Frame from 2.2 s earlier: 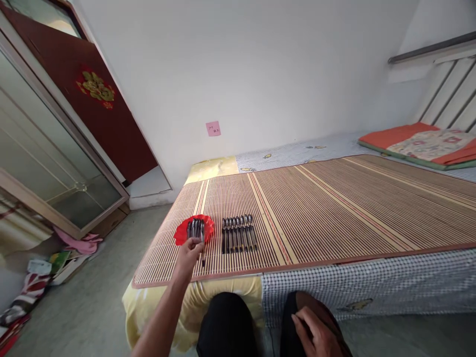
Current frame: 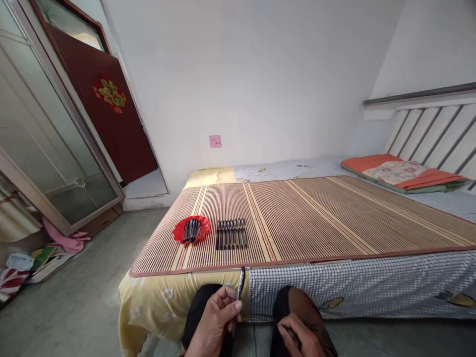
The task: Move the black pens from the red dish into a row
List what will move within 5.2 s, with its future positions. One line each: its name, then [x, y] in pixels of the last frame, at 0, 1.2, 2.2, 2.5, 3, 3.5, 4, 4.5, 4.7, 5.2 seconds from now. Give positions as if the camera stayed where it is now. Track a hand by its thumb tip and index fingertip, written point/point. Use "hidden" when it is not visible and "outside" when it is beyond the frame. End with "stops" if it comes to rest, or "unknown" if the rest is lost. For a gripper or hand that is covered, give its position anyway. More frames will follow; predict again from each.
black pen: [239, 295] [245, 308] [249, 301] [249, 302] [250, 304] [250, 305] [250, 305] [250, 305] [250, 305] [244, 302]
black and clear pen cap: [242, 277] [264, 261] [253, 219] [254, 221] [253, 223] [251, 221] [251, 221] [251, 221] [251, 221] [247, 220]
left hand: [243, 299]/[236, 300] [250, 300]/[246, 307] [249, 301]/[247, 309] [250, 301]/[247, 309] [250, 303]/[248, 311] [250, 303]/[248, 312] [251, 304]/[249, 313] [251, 303]/[248, 312] [251, 304]/[248, 313] [246, 296]/[243, 300]

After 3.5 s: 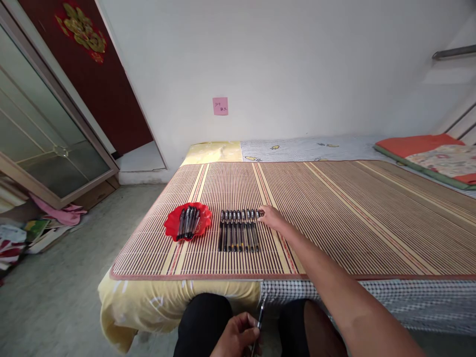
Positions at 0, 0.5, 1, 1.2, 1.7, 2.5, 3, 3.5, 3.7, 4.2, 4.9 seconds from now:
black pen: [258, 326] [258, 326] [258, 326] [258, 326] [252, 327] [249, 333] [252, 332] [248, 324] [246, 322] [247, 325] [248, 333]
left hand: [260, 329]/[255, 330] [261, 329]/[255, 331] [261, 328]/[255, 331] [261, 330]/[255, 331] [255, 322]/[250, 319] [255, 326]/[245, 320] [252, 318]/[253, 323] [249, 309]/[254, 327] [252, 316]/[247, 317] [247, 308]/[258, 326] [251, 316]/[256, 332]
right hand: [258, 219]/[256, 211] [258, 219]/[255, 210] [258, 219]/[256, 211] [259, 220]/[256, 211] [268, 225]/[264, 223] [248, 298]/[251, 303] [252, 294]/[249, 300] unknown

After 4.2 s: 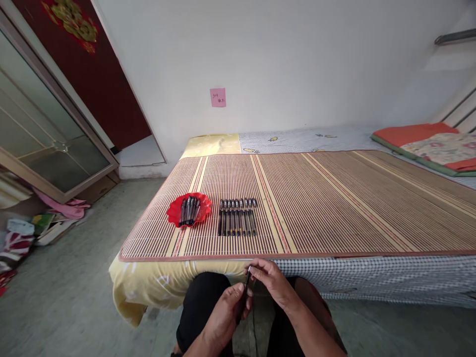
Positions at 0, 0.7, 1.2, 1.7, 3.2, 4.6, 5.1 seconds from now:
black pen: [244, 296] [245, 302] [243, 294] [242, 290] [262, 225] stops
thin pen refill with tip: hidden [275, 252] [254, 277] [251, 284] [261, 224] hidden hidden
left hand: [244, 282]/[253, 297] [247, 288]/[252, 302] [247, 288]/[246, 294] [245, 285]/[246, 290] [248, 285]/[252, 292] [250, 287]/[253, 295] [251, 288]/[252, 296]
right hand: [249, 267]/[244, 270] [287, 240]/[282, 236] [260, 262]/[255, 260] [255, 264]/[252, 266] [259, 217]/[259, 212] [263, 233]/[256, 223] [261, 232]/[255, 222]

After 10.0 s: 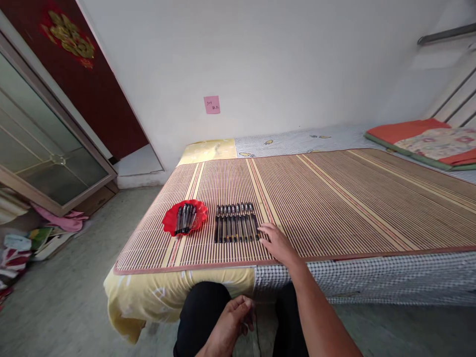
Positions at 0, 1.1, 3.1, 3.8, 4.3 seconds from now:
black pen: hidden hidden hidden [183, 215] [200, 221]
black and clear pen cap: hidden hidden hidden [186, 206] [203, 208]
right hand: [261, 238]/[255, 229] [238, 253]/[235, 257] [244, 317]/[245, 314] [245, 315]/[245, 313] [241, 322]/[244, 319]

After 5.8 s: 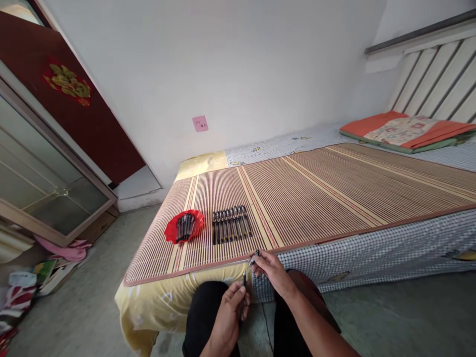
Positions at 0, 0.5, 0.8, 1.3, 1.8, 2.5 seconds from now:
black pen: [242, 296] [244, 302] [250, 295] [255, 292] [257, 291] [258, 296]
black and clear pen cap: [255, 257] [259, 247] [258, 208] [252, 205] stops
left hand: [248, 286]/[248, 288] [245, 286]/[247, 294] [250, 284]/[253, 293] [254, 288]/[254, 297] [255, 289]/[255, 298] [257, 292]/[257, 300]
right hand: [254, 254]/[249, 256] [255, 247]/[256, 247] [254, 208]/[254, 209] [249, 208]/[250, 207] stops

